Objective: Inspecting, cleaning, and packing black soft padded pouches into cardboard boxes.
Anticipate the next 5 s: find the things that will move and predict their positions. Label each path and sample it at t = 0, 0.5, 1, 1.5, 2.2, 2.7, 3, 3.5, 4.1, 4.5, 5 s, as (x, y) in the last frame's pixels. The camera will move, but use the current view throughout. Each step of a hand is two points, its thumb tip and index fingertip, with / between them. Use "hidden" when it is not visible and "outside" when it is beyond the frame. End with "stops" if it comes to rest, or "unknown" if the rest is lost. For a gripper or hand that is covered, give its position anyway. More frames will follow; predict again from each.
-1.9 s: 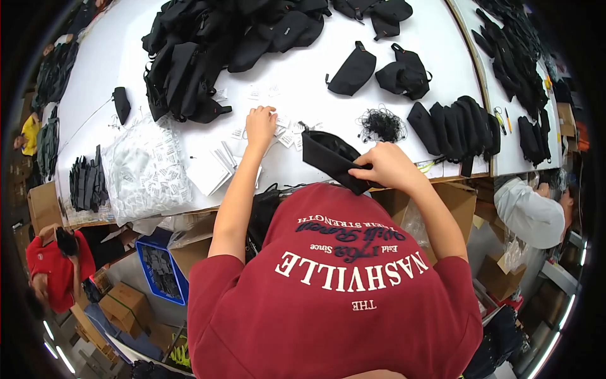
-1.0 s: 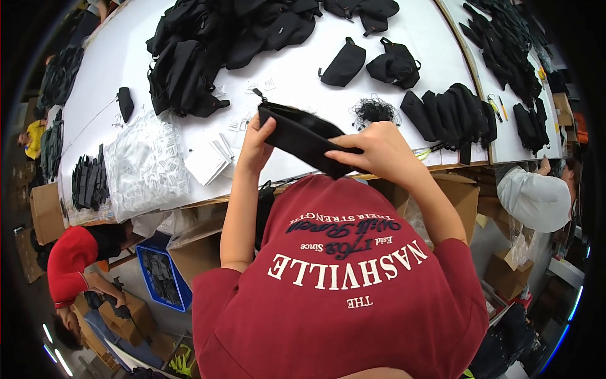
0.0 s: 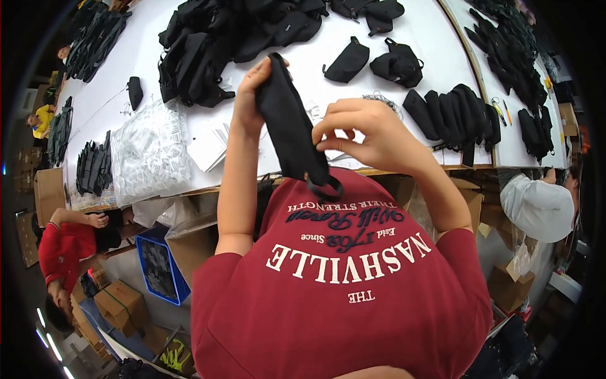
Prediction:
black padded zip pouch: (292, 125) (311, 111) (358, 143) (478, 99) (487, 119) stops
black and white hang tag: hidden hidden hidden (328, 147) (316, 140) (283, 147) (281, 148) (303, 126) (342, 92) (352, 103) (356, 107)
black tag string: hidden hidden hidden hidden hidden hidden (365, 120) (387, 82) (374, 91) (368, 111) (375, 105)
left hand: (262, 58)/(284, 64) (250, 77)/(267, 64) (332, 141)/(323, 116) (325, 147)/(306, 131) (309, 145)/(300, 138) (286, 150)/(281, 141) (282, 146)/(273, 141) (322, 134)/(293, 114) (361, 97)/(354, 84) (367, 108)/(364, 94) (370, 111)/(362, 100)
right hand: (325, 146)/(323, 138) (360, 118)/(352, 105) (380, 151)/(375, 124) (488, 113)/(493, 108) (384, 135)/(384, 134) (364, 120)/(369, 118) (368, 124)/(369, 122) (395, 82)/(395, 84) (380, 95)/(378, 97) (373, 114)/(372, 116) (383, 111)/(382, 110)

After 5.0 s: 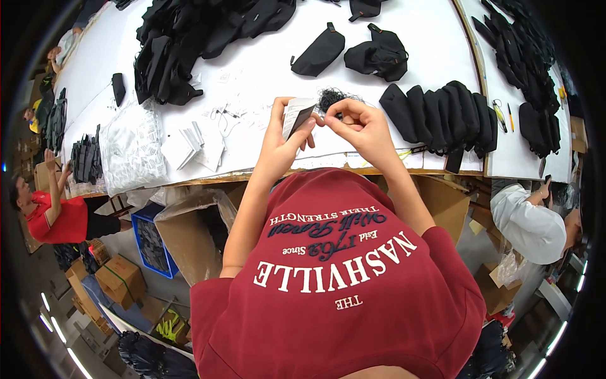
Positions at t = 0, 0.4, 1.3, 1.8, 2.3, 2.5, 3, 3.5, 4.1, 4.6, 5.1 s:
black padded zip pouch: (318, 52) (318, 52) (318, 52) (327, 57) (315, 73) (310, 89) (291, 105) (288, 105) (301, 152) (302, 139) (303, 127)
black and white hang tag: (299, 117) (309, 121) (338, 109) (371, 102) (364, 118) (337, 100) (314, 113) (289, 127) (324, 124) (322, 133) (320, 143)
black tag string: (320, 115) (330, 109) (344, 92) (382, 103) hidden hidden hidden (301, 111) (324, 102) (317, 111) (314, 123)
left hand: (312, 123)/(305, 109) (316, 125)/(312, 121) (329, 80)/(330, 84) (339, 44)/(325, 33) (340, 54)/(336, 48) (315, 88)/(318, 78) (276, 122)/(276, 121) (260, 116)/(260, 115) (317, 111)/(317, 110) (314, 121)/(311, 122) (313, 129)/(308, 132)
right hand: (329, 121)/(330, 119) (333, 118)/(337, 115) (350, 113)/(349, 116) (379, 105)/(377, 109) (374, 109)/(371, 111) (345, 104)/(344, 105) (287, 126)/(289, 124) (310, 110)/(311, 106) (334, 93)/(328, 95) (324, 107)/(322, 110) (321, 120)/(322, 121)

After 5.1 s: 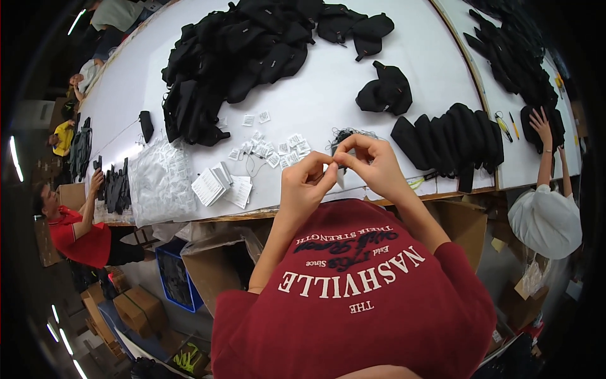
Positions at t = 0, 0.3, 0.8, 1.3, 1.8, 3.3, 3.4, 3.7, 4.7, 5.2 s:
black padded zip pouch: (325, 165) (325, 158) (314, 130) (314, 130) (314, 130) (314, 130) (314, 130) (318, 136) (337, 173) (316, 191)
black and white hang tag: (340, 177) (319, 139) (345, 160) (360, 162) (345, 163) (334, 163) (332, 161) (337, 166) (360, 178) (335, 149)
black tag string: (334, 160) (332, 156) (348, 137) (375, 141) (351, 154) (337, 152) (335, 151) (342, 155) (344, 155) (355, 156)
left hand: (333, 165)/(329, 168) (325, 165)/(329, 164) (341, 161)/(339, 145) (352, 155)/(348, 141) (345, 163)/(337, 146) (332, 144)/(332, 145) (331, 143)/(332, 145) (293, 120)/(284, 128) (334, 158)/(339, 153) (329, 166)/(329, 167)
right hand: (340, 157)/(341, 158) (331, 145)/(329, 148) (351, 130)/(347, 136) (385, 139)/(376, 136) (355, 161)/(357, 157) (339, 161)/(341, 161) (337, 161)/(340, 161) (341, 157)/(343, 157) (350, 163)/(354, 159) (370, 152)/(363, 143)

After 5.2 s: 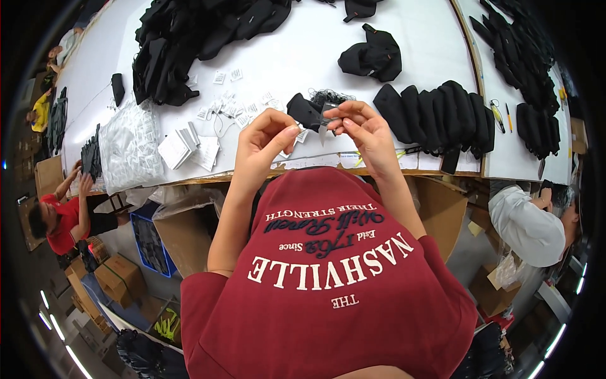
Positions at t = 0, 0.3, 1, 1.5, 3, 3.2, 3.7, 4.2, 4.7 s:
black padded zip pouch: (279, 156) hidden hidden hidden hidden hidden (312, 161) (308, 165) (296, 163)
black and white hang tag: (305, 111) (332, 119) (322, 106) (333, 122) (324, 113) (326, 121) (346, 161) (342, 118) (335, 119)
black tag string: (327, 120) (330, 133) (320, 127) (324, 134) (324, 138) (326, 141) (330, 136) (350, 138) (348, 135)
left hand: (294, 130)/(294, 132) (314, 139)/(315, 141) (313, 131)/(318, 132) (315, 136)/(318, 137) (316, 140)/(316, 143) (318, 142)/(314, 144) (309, 146)/(326, 143) (300, 163)/(307, 139) (283, 170)/(282, 162)
right hand: (346, 118)/(338, 106) (343, 131)/(344, 114) (325, 131)/(330, 122) (334, 133)/(337, 133) (329, 135)/(331, 139) (330, 140)/(334, 141) (334, 124)/(334, 128) (370, 115)/(363, 126) (367, 112)/(361, 124)

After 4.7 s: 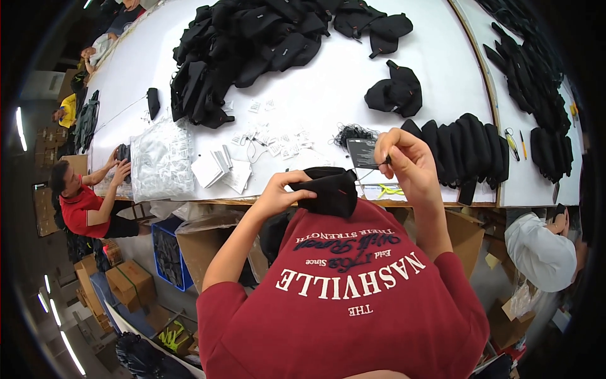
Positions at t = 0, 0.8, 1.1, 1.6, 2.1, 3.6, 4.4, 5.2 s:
black padded zip pouch: (327, 191) (320, 192) (319, 213) (285, 205) (300, 220) (307, 190) (295, 159) (298, 206)
black and white hang tag: (364, 153) (353, 152) (362, 161) (374, 174) (366, 121) hidden hidden hidden
black tag string: (374, 168) (359, 167) (350, 168) (338, 170) (344, 158) hidden hidden hidden
small white desiccant packet: hidden hidden hidden hidden hidden (281, 151) (304, 155) hidden
left hand: (313, 198)/(312, 190) (308, 205)/(302, 204) (304, 230)/(300, 223) (275, 211)/(271, 205) (289, 235)/(278, 231) (284, 155)/(282, 153) (282, 144)/(280, 126) (293, 140)/(309, 135)
right hand: (391, 148)/(385, 158) (378, 163)/(377, 165) (349, 212)/(323, 184) (366, 200)/(354, 169) (366, 120)/(364, 131) (327, 202)/(335, 191) (330, 178)/(333, 172) (310, 146)/(311, 135)

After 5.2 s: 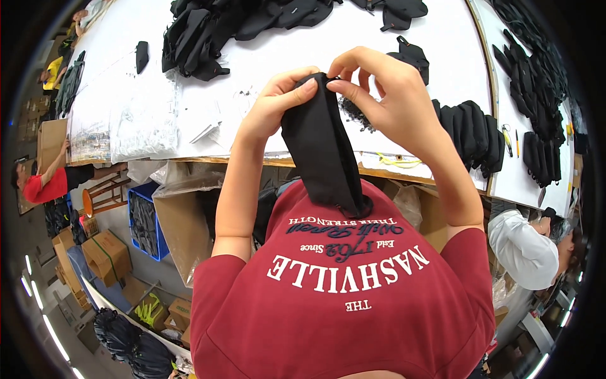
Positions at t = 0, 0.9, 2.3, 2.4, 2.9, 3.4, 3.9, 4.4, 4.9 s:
black padded zip pouch: (322, 147) (284, 125) (496, 131) (495, 136) stops
black and white hang tag: hidden hidden (440, 107) (440, 107) (300, 129) (301, 114) (306, 107) (306, 116) (319, 113)
black tag string: hidden hidden hidden hidden (382, 115) (397, 92) (365, 110) (380, 109) (361, 114)
left hand: (312, 80)/(327, 80) (212, 96)/(224, 69) (437, 154)/(441, 107) (395, 115)/(395, 84) (301, 132)/(283, 118) (295, 119)/(289, 111) (320, 106)/(313, 102) (309, 107)/(307, 105) (337, 128)/(317, 100)
right hand: (336, 86)/(340, 75) (336, 119)/(327, 103) (489, 141)/(499, 141) (454, 127)/(457, 126) (384, 112)/(388, 112) (402, 94)/(398, 96) (372, 107)/(369, 110) (383, 108)/(379, 111) (366, 116)/(365, 116)

